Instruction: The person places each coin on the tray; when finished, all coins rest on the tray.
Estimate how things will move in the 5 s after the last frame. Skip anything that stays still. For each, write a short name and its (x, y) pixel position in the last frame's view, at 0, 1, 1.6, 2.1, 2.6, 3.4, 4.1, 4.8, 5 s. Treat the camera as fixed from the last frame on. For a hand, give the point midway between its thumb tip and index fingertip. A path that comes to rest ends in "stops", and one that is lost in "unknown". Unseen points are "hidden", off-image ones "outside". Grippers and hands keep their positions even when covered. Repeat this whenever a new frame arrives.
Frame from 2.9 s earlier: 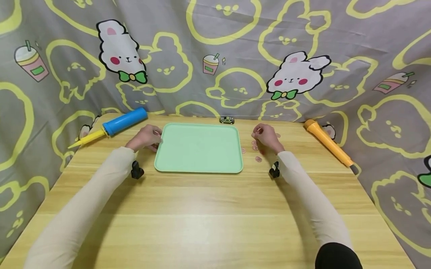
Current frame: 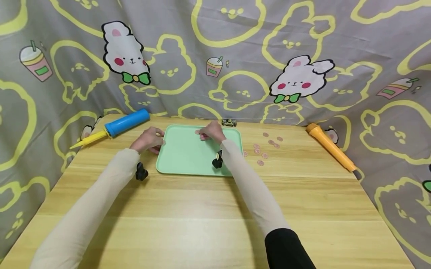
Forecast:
pink coin: (245, 154) (245, 154) (245, 154) (245, 154) (246, 153) (247, 139) (226, 134) (203, 135) (201, 136)
right hand: (197, 133) (230, 124) (245, 133) (249, 145) (246, 151) (247, 139) (226, 133) (205, 134) (201, 134)

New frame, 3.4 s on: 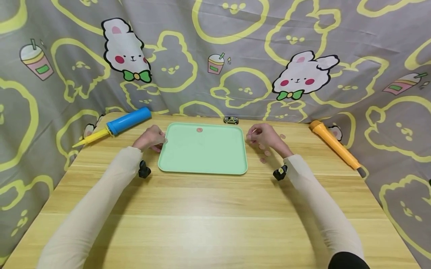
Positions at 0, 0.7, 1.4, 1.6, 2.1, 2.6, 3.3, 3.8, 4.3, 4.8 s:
pink coin: (249, 137) (228, 132) (205, 134) (202, 134) stops
right hand: (249, 137) (228, 131) (206, 132) (203, 132) (200, 136) (200, 137) (208, 129) (220, 128) (239, 126) (259, 129)

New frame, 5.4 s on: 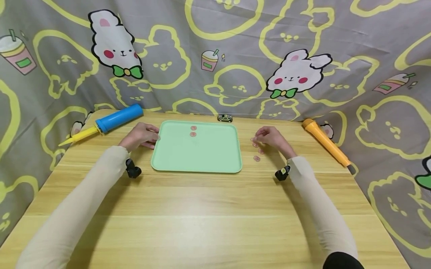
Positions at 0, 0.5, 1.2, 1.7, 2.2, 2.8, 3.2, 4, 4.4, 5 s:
pink coin: (254, 141) (253, 141) (251, 132) (235, 131) (217, 133) (199, 140) (195, 142) stops
right hand: (256, 138) (255, 140) (250, 132) (235, 129) (219, 132) (200, 140) (196, 142) (198, 143) (196, 140) (217, 127)

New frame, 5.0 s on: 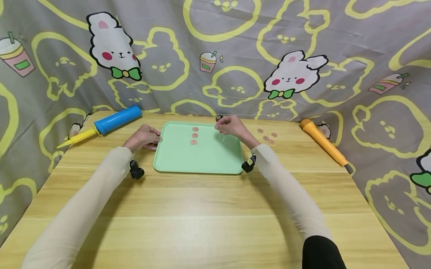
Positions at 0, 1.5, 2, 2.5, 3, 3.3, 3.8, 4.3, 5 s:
pink coin: (260, 131) (260, 131) (260, 130) (259, 129) (239, 117) (225, 129) (202, 142) (195, 146) (193, 150)
right hand: (216, 127) (264, 122) (262, 129) (261, 130) (240, 118) (225, 128) (203, 142) (196, 147) (194, 153)

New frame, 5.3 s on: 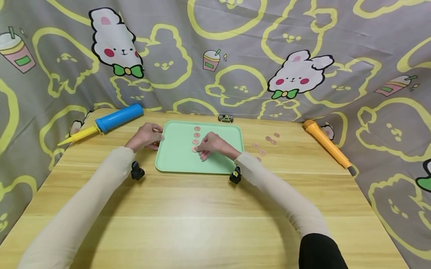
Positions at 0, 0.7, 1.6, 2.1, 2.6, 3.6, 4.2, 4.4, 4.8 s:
pink coin: (262, 152) (262, 152) (262, 152) (262, 152) (262, 152) (254, 144) (222, 148) (208, 153) (198, 156)
right hand: (196, 153) (198, 149) (230, 136) (254, 138) (265, 147) (254, 144) (222, 148) (210, 154) (199, 157)

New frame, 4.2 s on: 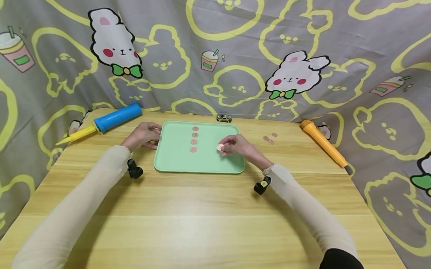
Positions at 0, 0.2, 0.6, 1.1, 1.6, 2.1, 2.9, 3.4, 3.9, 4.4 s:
pink coin: (220, 147) (207, 153) (196, 156) (194, 157) stops
right hand: (220, 148) (208, 153) (197, 156) (195, 157) (195, 156) (194, 158) (206, 150) (231, 138) (256, 132) (278, 132)

